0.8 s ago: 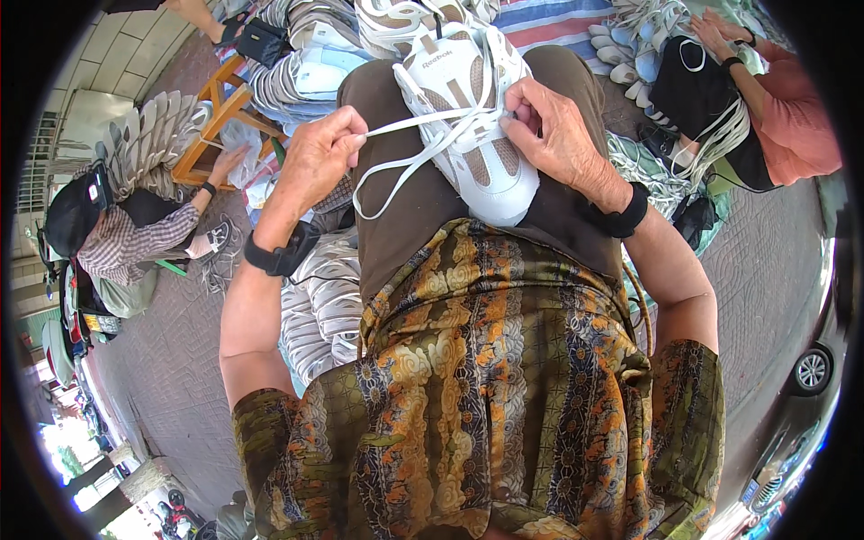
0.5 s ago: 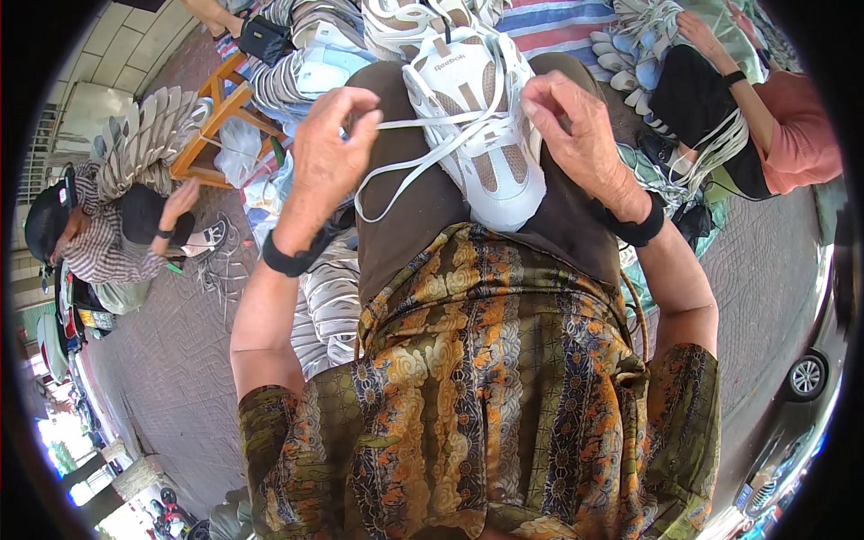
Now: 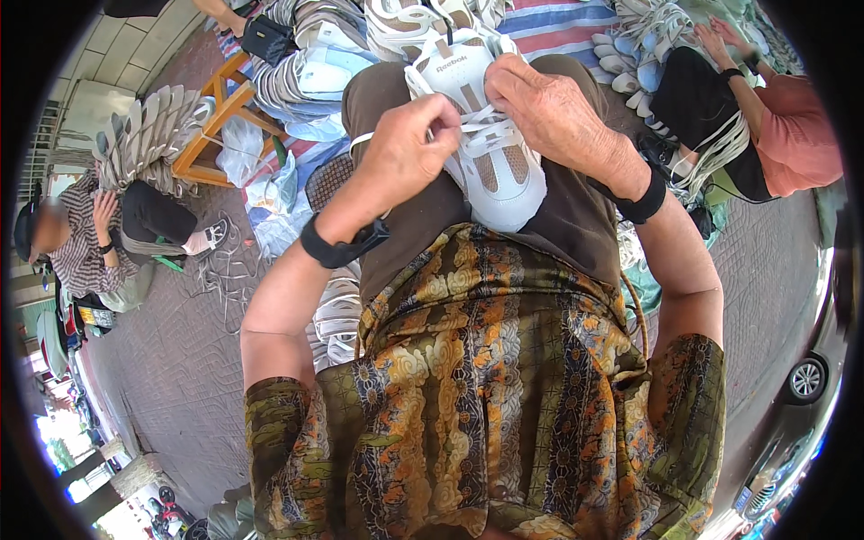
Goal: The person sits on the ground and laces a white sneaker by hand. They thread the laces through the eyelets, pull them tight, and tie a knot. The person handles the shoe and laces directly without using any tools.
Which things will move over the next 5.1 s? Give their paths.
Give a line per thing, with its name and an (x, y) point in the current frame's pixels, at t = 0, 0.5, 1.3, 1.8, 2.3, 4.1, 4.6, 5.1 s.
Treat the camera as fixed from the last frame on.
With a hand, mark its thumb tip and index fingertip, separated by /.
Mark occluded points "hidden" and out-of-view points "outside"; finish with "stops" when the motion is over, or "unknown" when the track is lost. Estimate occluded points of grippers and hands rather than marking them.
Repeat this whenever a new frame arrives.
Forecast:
white shoelace: (479, 124) (483, 124) (503, 126) (518, 112) (522, 107) (494, 119) (480, 127) (497, 135)
white and tan sneaker: (483, 131) (484, 133) (481, 133) (487, 131) (497, 129) (489, 130) (497, 131) (515, 129)
left hand: (460, 135)/(458, 128) (464, 134)/(457, 128) (433, 161)/(424, 166) (466, 156)/(465, 133) (469, 155)/(475, 124) (343, 177)/(332, 161) (463, 196)/(486, 164) (510, 221)/(534, 186)
right hand: (507, 102)/(504, 95) (497, 99)/(497, 93) (798, 124)/(789, 103) unknown

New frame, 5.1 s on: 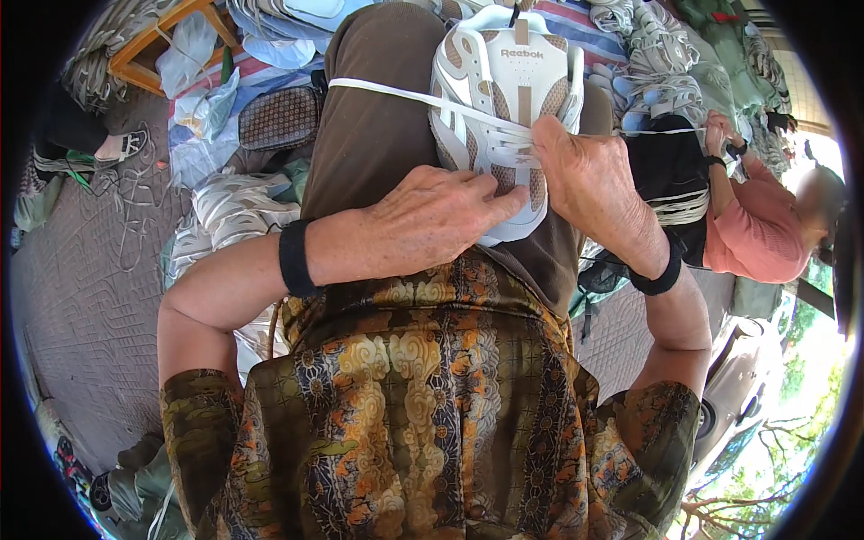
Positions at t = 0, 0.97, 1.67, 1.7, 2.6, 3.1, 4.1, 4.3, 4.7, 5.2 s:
white shoelace: (502, 127) (514, 131) (517, 134) (519, 133) (499, 131) (494, 127) (439, 112) (451, 112) (478, 123) (482, 131)
left hand: (482, 220)/(522, 194) (477, 215)/(523, 193) (469, 217)/(516, 196) (465, 211)/(512, 189) (371, 107)/(375, 110) (346, 97)/(345, 96) (206, 139)/(205, 128) (170, 159)/(169, 156) (117, 202)/(115, 200) (89, 267)/(90, 265)
right hand: (542, 151)/(548, 143) (553, 164)/(555, 146) (560, 145)/(562, 138) (560, 150)/(563, 142) (570, 145)/(560, 128) (551, 149)/(555, 127) (583, 138)/(585, 126) (651, 146)/(647, 135) (717, 223)/(718, 215) (706, 316)/(711, 309)

